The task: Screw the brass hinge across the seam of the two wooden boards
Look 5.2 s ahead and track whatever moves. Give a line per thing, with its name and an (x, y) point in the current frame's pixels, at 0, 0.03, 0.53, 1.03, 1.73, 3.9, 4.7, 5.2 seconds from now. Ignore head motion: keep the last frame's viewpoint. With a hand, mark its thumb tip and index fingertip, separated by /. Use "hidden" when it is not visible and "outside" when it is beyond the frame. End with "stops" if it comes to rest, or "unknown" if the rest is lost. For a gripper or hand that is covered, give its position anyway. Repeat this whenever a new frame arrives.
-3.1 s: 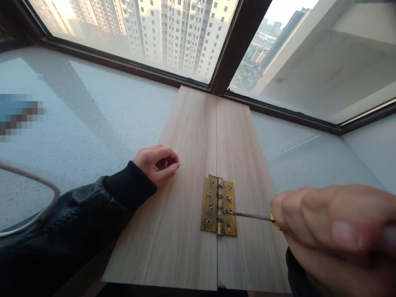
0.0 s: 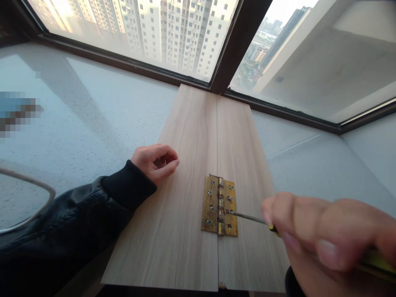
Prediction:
yellow and black screwdriver: hidden hidden (282, 219) (303, 241) (296, 226) hidden hidden (375, 281)
left hand: (176, 161)/(175, 163) (176, 161)/(175, 163) (175, 161)/(175, 163) (176, 161)/(175, 163) (193, 169)/(192, 168) (232, 222)/(235, 226) (243, 226)/(233, 234) (240, 227)/(229, 233)

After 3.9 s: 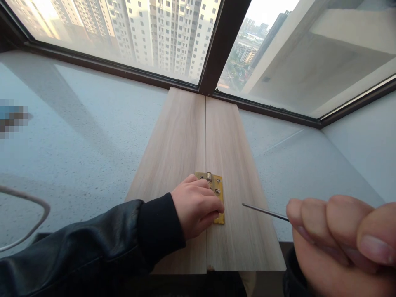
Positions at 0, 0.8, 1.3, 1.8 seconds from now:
left hand: (217, 212)/(220, 215) (226, 214)/(218, 223) (224, 215)/(215, 222) (228, 220)/(223, 227)

